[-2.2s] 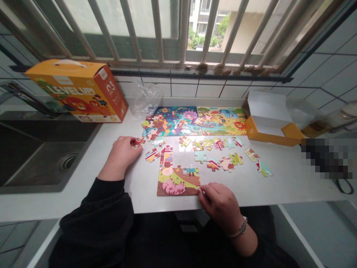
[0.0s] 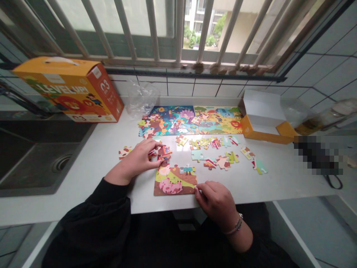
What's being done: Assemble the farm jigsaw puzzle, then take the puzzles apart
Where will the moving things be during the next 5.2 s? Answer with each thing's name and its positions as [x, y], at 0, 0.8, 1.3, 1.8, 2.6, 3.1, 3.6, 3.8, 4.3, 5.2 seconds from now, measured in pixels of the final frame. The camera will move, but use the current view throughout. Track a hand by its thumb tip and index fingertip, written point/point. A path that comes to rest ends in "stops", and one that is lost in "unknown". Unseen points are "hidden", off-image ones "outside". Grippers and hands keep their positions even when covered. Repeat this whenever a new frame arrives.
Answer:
red and orange puzzle piece: [163, 153] [129, 140] stops
brown path puzzle piece with fence post: [181, 140] [181, 140] [181, 140] [181, 141] [203, 178] [203, 177] [202, 170] [201, 169] [204, 169] [203, 185]
left hand: [164, 160]/[164, 149] [135, 142]/[125, 142] [136, 139]/[129, 140] [140, 137]/[136, 137] [180, 163]/[179, 162] [180, 163]/[180, 162] [180, 163]/[180, 161] [180, 163]/[180, 161] [180, 163]/[180, 161] [182, 167]/[180, 160]
right hand: [198, 189]/[198, 193] [197, 189]/[198, 193] [192, 157]/[194, 154] [182, 145]/[185, 140] [202, 172]/[201, 166] [201, 172]/[200, 170] [205, 168]/[204, 165] [205, 169]/[210, 172] [206, 170]/[204, 163] [202, 184]/[204, 179]

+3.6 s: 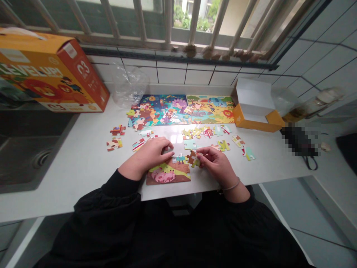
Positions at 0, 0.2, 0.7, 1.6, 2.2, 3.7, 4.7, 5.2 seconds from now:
brown path puzzle piece with fence post: [193, 159] [193, 157] [196, 158] [195, 173] [193, 173] [196, 173] stops
left hand: [172, 153]/[172, 152] [172, 153]/[172, 152] [172, 153]/[172, 151] [173, 157]/[172, 151] [173, 157]/[171, 151] [130, 134]/[130, 135] [105, 134]/[111, 139] [125, 143]/[115, 144]
right hand: [197, 156]/[196, 154] [196, 158]/[201, 160] [197, 158]/[196, 152] [194, 173]/[195, 168] [190, 174]/[192, 169] [192, 172]/[194, 178] stops

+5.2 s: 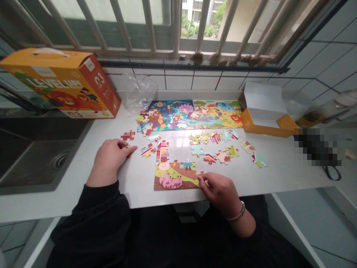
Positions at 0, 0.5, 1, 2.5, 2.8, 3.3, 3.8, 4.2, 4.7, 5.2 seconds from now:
cream, brown and green puzzle piece: [125, 147] [126, 145] [139, 147] [184, 136] stops
green puzzle piece with brown edge: [141, 119] [141, 119] [141, 119] [141, 119] [141, 119] [141, 119] [147, 121] [188, 129] [200, 140] [197, 165]
left hand: [135, 147]/[125, 148] [136, 146]/[128, 146] [140, 140]/[135, 139] [182, 139]/[179, 133] [176, 133]/[175, 128] [147, 121]/[138, 123] [155, 125]/[153, 125] [185, 136]/[180, 138] [186, 151]/[187, 152] [186, 160]/[186, 159]
right hand: [201, 178]/[204, 187] [200, 178]/[203, 186] [200, 178]/[204, 186] [214, 125]/[217, 135] [213, 125]/[217, 136] [212, 125]/[217, 136] [212, 125]/[217, 136] [200, 135]/[200, 130] [203, 141]/[201, 139] [200, 166]/[200, 163]

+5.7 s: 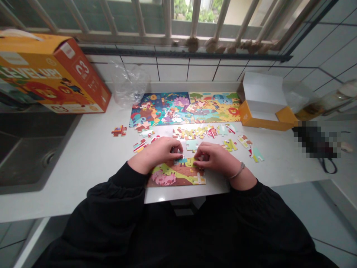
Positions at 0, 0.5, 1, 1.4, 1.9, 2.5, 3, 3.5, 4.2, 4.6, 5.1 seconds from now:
cream, brown and green puzzle piece: [178, 133] [178, 133] [178, 133] [178, 133] [176, 133] [177, 137] [192, 154] [184, 159] [176, 145] stops
pink spotted cow puzzle piece: hidden hidden [221, 151] [221, 151] [221, 151] [221, 151] [221, 151] [221, 151] [218, 155] [220, 166] [225, 167]
left hand: [180, 157]/[180, 155] [180, 157]/[180, 158] [174, 151]/[173, 155] [157, 131]/[157, 131] [176, 139]/[173, 133] [178, 143]/[175, 137] [190, 161]/[187, 152] [183, 165]/[181, 157] [177, 151]/[172, 146] stops
right hand: [196, 163]/[199, 161] [201, 144]/[205, 152] [221, 129]/[217, 141] [220, 129]/[216, 141] [218, 130]/[215, 142] [244, 125]/[235, 137] [197, 163]/[195, 152] [198, 169]/[197, 167] [223, 160]/[223, 159] [226, 171]/[226, 165] [224, 175]/[226, 162]

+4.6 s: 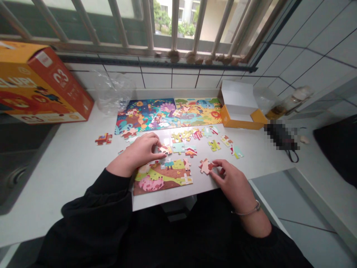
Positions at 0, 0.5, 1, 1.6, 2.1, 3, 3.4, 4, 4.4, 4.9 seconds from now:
pink spotted cow puzzle piece: [206, 166] [211, 166] [210, 167] [210, 167] [194, 164] stops
right hand: [213, 170]/[213, 165] [211, 174]/[212, 161] [212, 175]/[210, 160] [210, 173]/[210, 158] [196, 169]/[191, 164] [198, 169]/[190, 164] [196, 159]/[188, 155] [197, 166]/[192, 162] [217, 158]/[215, 156] [216, 152]/[216, 144]

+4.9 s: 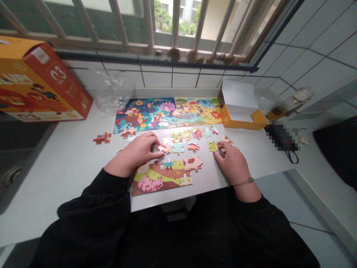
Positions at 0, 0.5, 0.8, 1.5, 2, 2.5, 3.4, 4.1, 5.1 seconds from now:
cream, brown and green puzzle piece: [163, 149] [163, 149] [164, 148] [163, 148] [164, 148] [178, 155] [206, 160] [208, 160] [201, 161]
white fence puzzle piece: [226, 140] [227, 140] [229, 140] [198, 177] stops
left hand: [164, 154]/[157, 148] [164, 154]/[157, 149] [164, 154]/[157, 149] [165, 154]/[159, 149] [164, 154]/[157, 149] [179, 163]/[176, 154] [173, 157]/[171, 156] [164, 148]/[163, 148] [129, 141]/[129, 140]
right hand: [215, 152]/[216, 145] [229, 146]/[232, 136] [228, 143]/[227, 138] [199, 171]/[197, 172] [200, 170]/[200, 170] [203, 163]/[202, 160] [207, 159]/[209, 156] [204, 160]/[206, 158] [212, 152]/[212, 143]

